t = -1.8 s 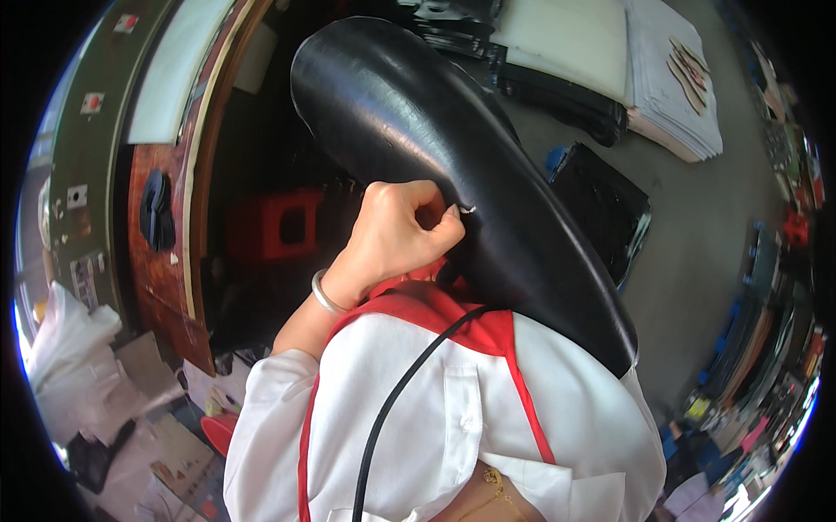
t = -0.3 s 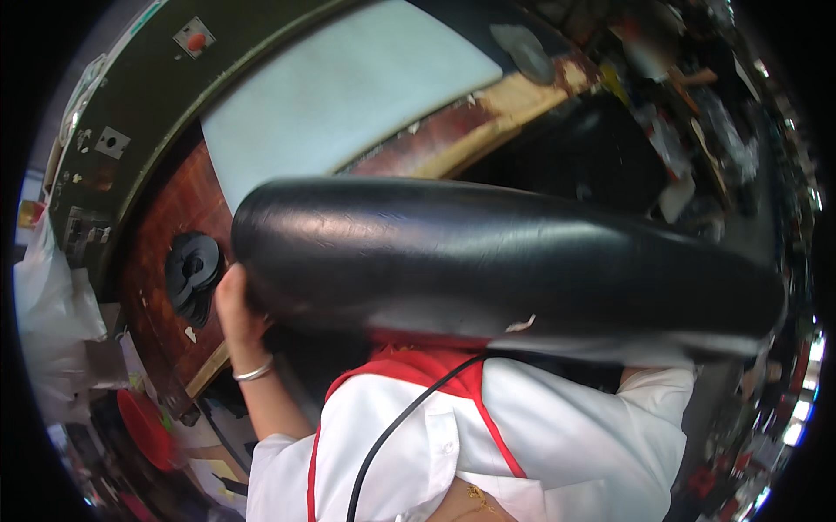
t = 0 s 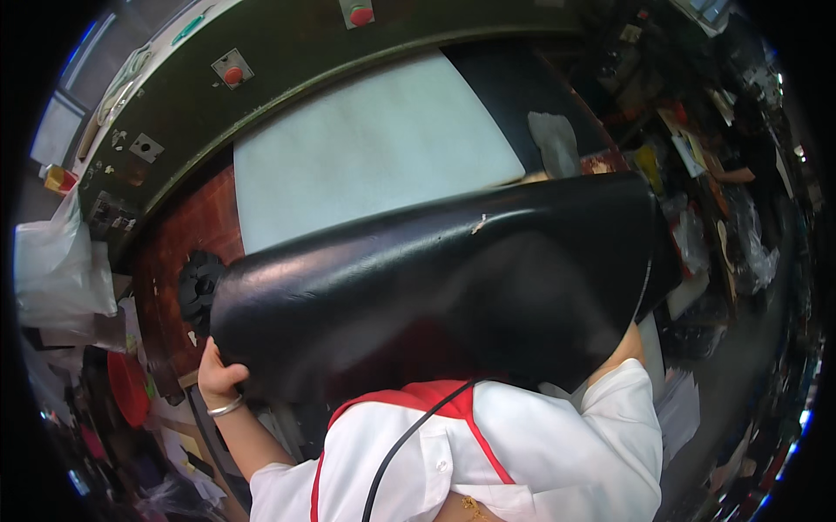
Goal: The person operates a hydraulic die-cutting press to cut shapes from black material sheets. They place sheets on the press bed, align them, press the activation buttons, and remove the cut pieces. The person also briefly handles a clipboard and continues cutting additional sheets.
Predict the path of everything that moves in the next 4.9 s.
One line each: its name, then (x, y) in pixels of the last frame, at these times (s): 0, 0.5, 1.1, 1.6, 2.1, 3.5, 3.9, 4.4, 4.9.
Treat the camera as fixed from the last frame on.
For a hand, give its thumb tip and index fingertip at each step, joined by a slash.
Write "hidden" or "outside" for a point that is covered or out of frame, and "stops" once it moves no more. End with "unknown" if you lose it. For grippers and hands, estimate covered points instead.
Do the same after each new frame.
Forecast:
large black material sheet: (438, 287) (391, 193) (381, 218) (377, 207) (378, 174) (367, 125) (334, 133) stops
grey metal cutting die: (555, 144) (555, 144) (555, 144) (555, 144) (555, 144) (290, 162) (287, 148) stops
red-brown sliding press table: (379, 196) (379, 196) (379, 196) (379, 196) (379, 196) (379, 196) (379, 196) (320, 186) (329, 191)
left hand: (230, 362)/(231, 321) (238, 264)/(250, 256) (268, 303)/(263, 302) (259, 276)/(244, 269) (245, 197)/(241, 202) (278, 209)/(263, 197) (267, 200)/(258, 186) (270, 203)/(269, 200) (272, 208)/(272, 211)
right hand: (534, 276)/(528, 271) (524, 166)/(529, 159) (548, 202)/(559, 199) (521, 179)/(531, 170) (450, 106)/(463, 96) (301, 194)/(299, 153) (321, 146)/(334, 105) (372, 39)/(426, 15) (387, 169)/(388, 166)

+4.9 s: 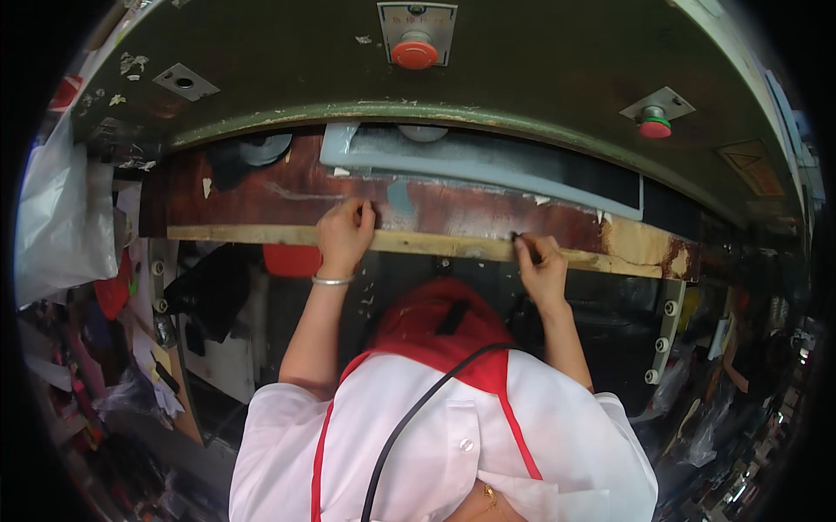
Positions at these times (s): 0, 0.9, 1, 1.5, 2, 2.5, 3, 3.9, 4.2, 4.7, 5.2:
grey metal cutting die: (422, 132) (486, 214) (485, 209) (503, 144) (489, 155) (476, 165) (550, 216) (549, 158) (547, 141) (544, 193) (601, 221)
red-brown sliding press table: (438, 202) (419, 249) (421, 244) (443, 218) (462, 193) (450, 236) (434, 258) (463, 184) (471, 190) (438, 241) (442, 253)
left hand: (365, 205)/(362, 207) (381, 327)/(379, 326) (380, 320)/(378, 319) (365, 211)/(363, 213) (362, 185)/(355, 194) (367, 281)/(362, 292) (374, 321)/(368, 325) (358, 175)/(350, 186) (362, 187)/(353, 198) (369, 302)/(362, 309) (371, 315)/(366, 318)
right hand: (523, 246)/(525, 240) (478, 264)/(532, 212) (474, 260)/(525, 213) (633, 104)/(694, 132) (528, 223)/(534, 214) (463, 218)/(504, 172) (533, 262)/(585, 228) (578, 161)/(623, 159) (537, 236)/(540, 232) (523, 235)/(570, 205) (579, 256)/(624, 235)

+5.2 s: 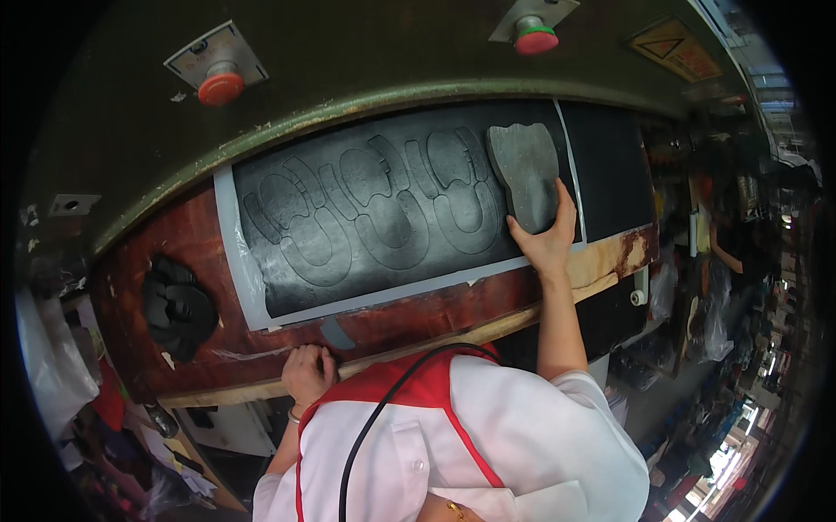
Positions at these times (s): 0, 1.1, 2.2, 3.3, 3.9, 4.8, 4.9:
large black material sheet: (405, 196) (405, 196) (397, 211) (466, 236) (466, 252) (443, 270) (436, 271)
grey metal cutting die: (525, 174) hidden hidden (627, 250) stops
red-brown sliding press table: (379, 261) (306, 140) (374, 232) stops
bunch of black U-shaped cutouts: hidden hidden hidden (553, 245) (493, 270) (423, 312) (412, 299)
left hand: (324, 350)/(321, 354) (302, 186)/(297, 193) (292, 254)/(283, 260) (532, 257)/(525, 256) (492, 314)/(496, 288) (430, 331)/(430, 310) (409, 310)/(406, 292)
right hand: (514, 218)/(556, 180) (475, 159)/(484, 145) (597, 195)/(599, 182) (555, 279)/(531, 269) (512, 297)/(488, 286) (460, 336)/(433, 311) (458, 320)/(426, 299)

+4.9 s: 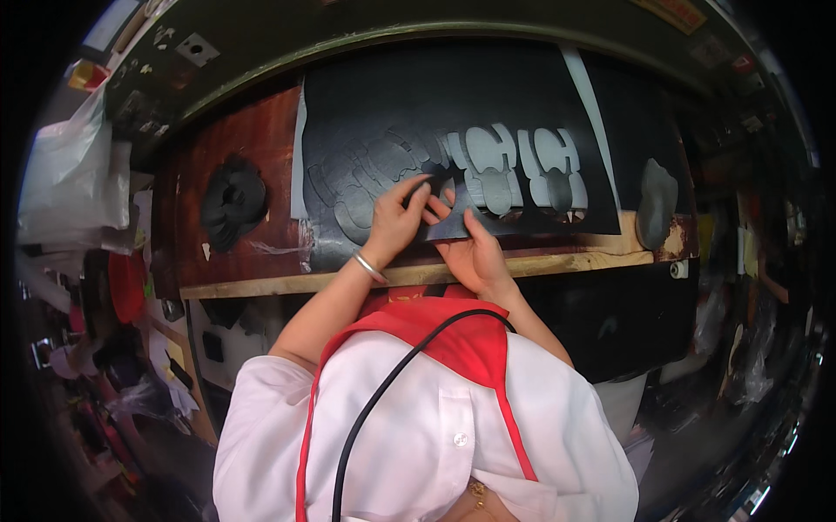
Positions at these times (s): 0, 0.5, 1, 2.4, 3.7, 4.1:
large black material sheet: (451, 144) (450, 138) (443, 139) (446, 128) (462, 128) (462, 128)
bunch of black U-shaped cutouts: (431, 183) (326, 92) (370, 203) (135, 200) (134, 262) (112, 212)
left hand: (426, 189)/(427, 178) (270, 59)/(283, 70) (370, 206)/(361, 187) (109, 196)/(117, 195) (139, 251)/(124, 244) (138, 209)/(112, 202)
right hand: (471, 209)/(446, 193) (492, 206)/(462, 192) (409, 241)/(395, 228) (404, 291)/(391, 271) (331, 232)/(326, 227) (350, 248)/(342, 243)

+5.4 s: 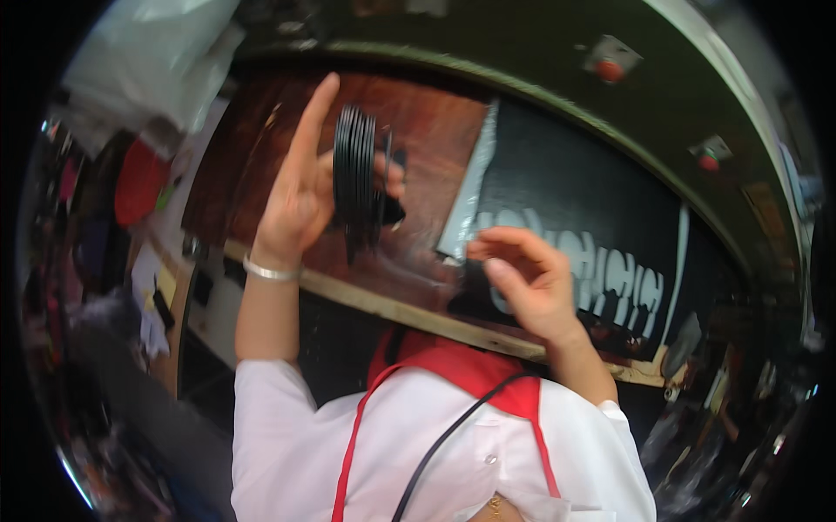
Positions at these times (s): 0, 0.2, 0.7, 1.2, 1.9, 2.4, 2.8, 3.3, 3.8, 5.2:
stack of black U-shaped cutouts: (392, 193) (392, 193) (392, 193) (392, 193) (392, 193) (366, 187) (360, 193) (322, 271) (374, 388) (146, 302)
bunch of black U-shaped cutouts: (358, 176) (510, 259) (584, 360) (549, 383) (427, 411) (358, 378) (364, 385) (371, 380) (391, 400) (175, 301)
left hand: (318, 207)/(325, 95) (493, 366)/(477, 180) (590, 337)/(622, 282) (584, 402)/(572, 383) (333, 171)/(343, 164) (329, 226)/(363, 209) (339, 210)/(360, 181) (286, 294)/(373, 187) (363, 397)/(408, 357) (162, 320)/(143, 274)
right hand: (488, 271)/(481, 242) (463, 316)/(481, 272) (570, 393)/(569, 373) (529, 417)/(518, 397) (439, 405)/(440, 383) (386, 400)/(398, 379) (395, 399)/(403, 382) (342, 368)/(378, 347) (307, 412)/(365, 371) (247, 313)/(226, 327)

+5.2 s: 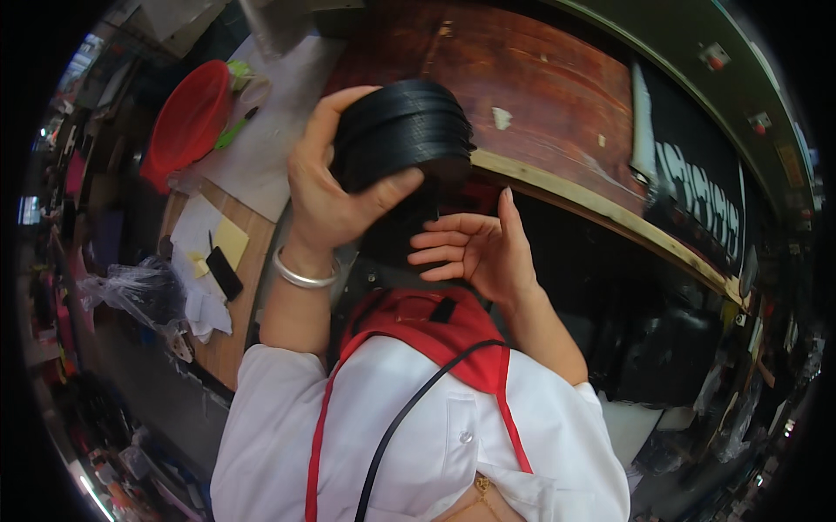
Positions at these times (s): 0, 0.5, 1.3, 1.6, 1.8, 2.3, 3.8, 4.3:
stack of black U-shaped cutouts: (398, 117) (200, 143) (238, 122) (224, 140) (277, 190) (256, 199) (250, 142) hidden
bunch of black U-shaped cutouts: (408, 154) (218, 162) (257, 142) (240, 155) (277, 190) (255, 199) (250, 142) hidden
left hand: (416, 162)/(372, 87) (176, 153)/(186, 122) (209, 115)/(210, 94) (221, 150)/(206, 123) (301, 247)/(291, 216) (229, 244)/(239, 226) (295, 128)/(299, 118) (594, 203)/(606, 191)
right hand: (500, 193)/(434, 228) (284, 183)/(293, 167) (313, 149)/(321, 134) (321, 153)/(309, 192) (331, 123)/(285, 159) (283, 164)/(270, 180) (376, 235)/(380, 225) (571, 333)/(577, 324)

